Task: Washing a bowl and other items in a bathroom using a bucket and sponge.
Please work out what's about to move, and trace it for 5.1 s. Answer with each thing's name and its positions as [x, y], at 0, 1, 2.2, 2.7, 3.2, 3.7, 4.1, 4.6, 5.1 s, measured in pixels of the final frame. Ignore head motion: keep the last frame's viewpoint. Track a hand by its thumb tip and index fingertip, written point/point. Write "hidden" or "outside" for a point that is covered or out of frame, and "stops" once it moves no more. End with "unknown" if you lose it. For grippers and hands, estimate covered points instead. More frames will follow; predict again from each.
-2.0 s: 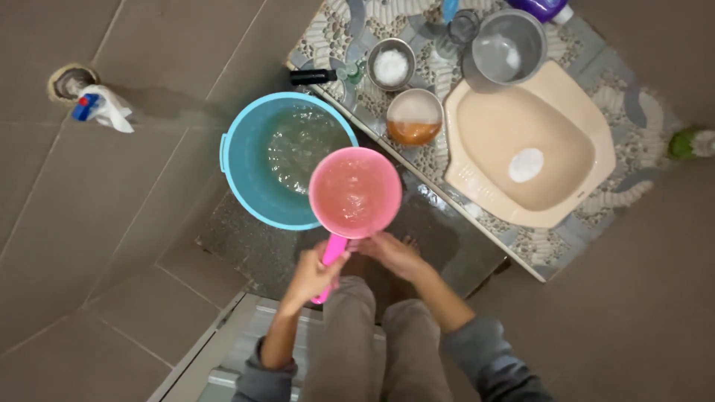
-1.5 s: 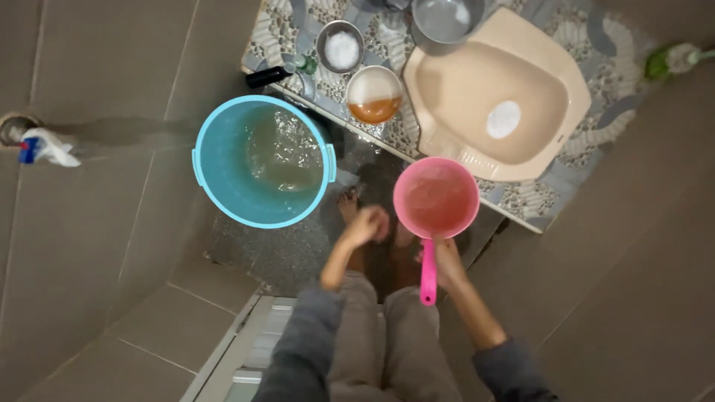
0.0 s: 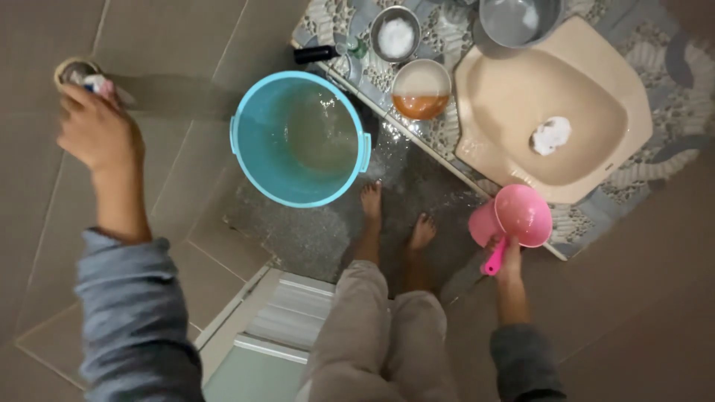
pink water dipper: [512, 220] [558, 227] [304, 132] [337, 128] [274, 139] [400, 196] [510, 212] [557, 192] [530, 156]
tap with blue handle: [92, 85] hidden [72, 119] stops
left hand: [105, 93]/[59, 88] [287, 157]/[287, 158] [287, 321]/[295, 320] [288, 324]/[296, 321] [289, 313]/[296, 313] [305, 308]/[310, 311] [314, 313]/[319, 314] [319, 316]/[322, 321] [319, 322]/[323, 325]
right hand: [513, 228]/[498, 237] [536, 219]/[532, 220] [346, 176]/[334, 149] [346, 162]/[348, 150] [319, 176]/[312, 158] [419, 257]/[413, 236] [499, 222]/[499, 221] [528, 203]/[534, 202] [497, 193]/[507, 179]

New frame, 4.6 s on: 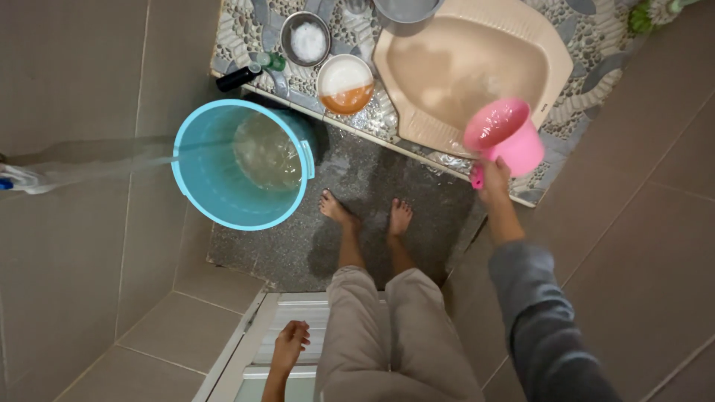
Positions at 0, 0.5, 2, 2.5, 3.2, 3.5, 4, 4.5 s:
pink water dipper: [504, 138] [462, 110] [253, 138] [256, 132] [294, 113] [447, 109] [495, 140] [453, 198]
left hand: [304, 321]/[309, 325] [306, 326]/[311, 328] [275, 175]/[268, 177] [278, 163]/[268, 163] [248, 184]/[249, 167] [381, 144]/[378, 131] [441, 183]/[447, 155] [413, 230]/[419, 209]
right hand: [479, 156]/[485, 154] [444, 155]/[451, 138] [499, 49]/[525, 19] [494, 81]/[516, 64] [489, 216]/[490, 207] [451, 264]/[449, 256] [451, 286]/[448, 278] [461, 269]/[457, 263]

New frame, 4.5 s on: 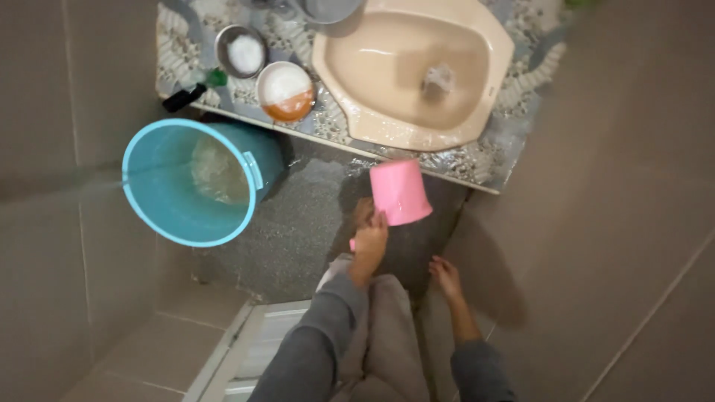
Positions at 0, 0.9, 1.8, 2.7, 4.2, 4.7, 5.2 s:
pink water dipper: [400, 192] [190, 201] [206, 173] stops
small black bottle: [184, 97] [184, 97] [184, 97] [159, 118] [101, 18] [126, 41] [126, 41]
small green bottle with clear cap: [212, 78] [212, 78] [179, 65] outside outside outside outside
left hand: [379, 228]/[381, 207] [216, 234]/[193, 222] [131, 134]/[128, 134] [186, 100]/[176, 93] [105, 15]/[77, 4] [129, 55]/[88, 49] [234, 200]/[227, 199]
right hand: [436, 259]/[433, 254] [379, 174]/[376, 165] [177, 74]/[156, 54] outside outside [143, 12]/outside [344, 127]/[348, 144]

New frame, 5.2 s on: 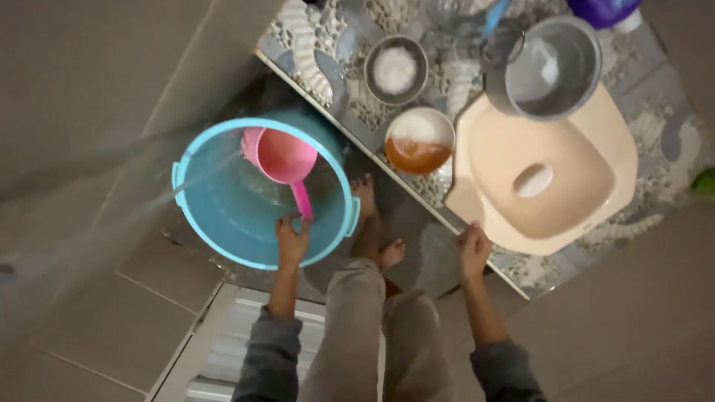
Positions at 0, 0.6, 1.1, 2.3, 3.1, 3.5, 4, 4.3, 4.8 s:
light blue plastic bucket: [265, 193] [265, 193] [265, 193] [265, 193] [198, 295] [251, 237] [200, 312] [190, 350] [150, 394]
tap with blue handle: outside outside outside outside [24, 188] hidden hidden hidden hidden
left hand: [306, 218]/[294, 210] [314, 262]/[303, 252] [260, 312]/[247, 311] [221, 337]/[222, 331] [229, 321]/[224, 309] [211, 297]/[208, 291] [211, 323]/[213, 316] [212, 334]/[208, 330] [235, 341]/[198, 354]
right hand: [470, 223]/[462, 238] [454, 286]/[451, 284] [448, 276]/[444, 273] outside [125, 260]/[129, 203] [314, 177]/[328, 158] [280, 211]/[289, 211] [303, 228]/[305, 222] [300, 267]/[297, 249]

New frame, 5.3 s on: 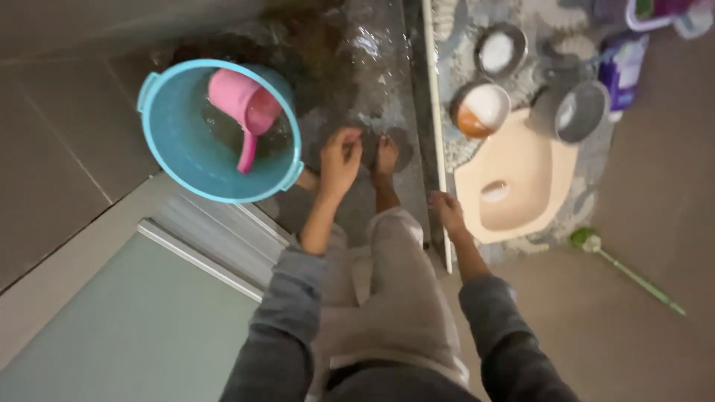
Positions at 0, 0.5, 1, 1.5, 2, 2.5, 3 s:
tap with blue handle: hidden hidden outside [391, 14] outside [424, 18] [424, 18]
left hand: [357, 143]/[354, 130] outside [367, 23]/[355, 18] [405, 19]/[386, 43] [400, 9]/[395, 20] [366, 46]/[384, 70] [362, 20]/[377, 18]
right hand: [437, 195]/[432, 191] [486, 246]/[478, 243] [478, 212]/[468, 207] [451, 145]/[442, 136] [408, 114]/[397, 106] [417, 64]/[408, 51] [379, 39]/[387, 10]

